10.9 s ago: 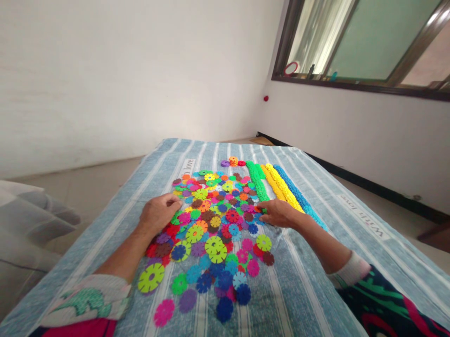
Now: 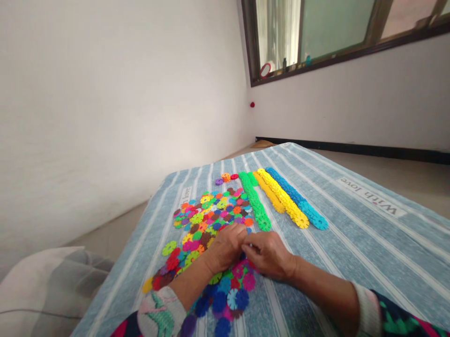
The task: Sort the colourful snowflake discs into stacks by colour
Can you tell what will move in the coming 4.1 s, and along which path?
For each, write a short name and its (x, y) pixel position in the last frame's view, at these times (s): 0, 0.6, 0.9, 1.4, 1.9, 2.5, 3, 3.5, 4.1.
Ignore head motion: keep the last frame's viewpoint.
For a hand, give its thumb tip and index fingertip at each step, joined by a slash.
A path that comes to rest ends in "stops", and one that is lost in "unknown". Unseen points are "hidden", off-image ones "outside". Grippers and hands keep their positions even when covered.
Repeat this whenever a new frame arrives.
blue snowflake disc: hidden (245, 230) (259, 230) (322, 223) (322, 227) (322, 233) stops
right hand: (245, 251)/(246, 256) (252, 233)/(253, 238) (266, 228)/(268, 232) (331, 218)/(329, 224) (297, 227)/(294, 229) (248, 261)/(251, 267) (245, 259)/(250, 266) stops

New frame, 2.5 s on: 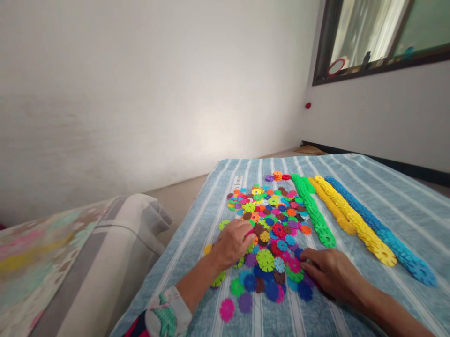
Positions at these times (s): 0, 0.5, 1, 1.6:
left hand: (254, 235)/(254, 234) (261, 237)/(263, 225) (239, 214)/(245, 209) (268, 234)/(270, 225)

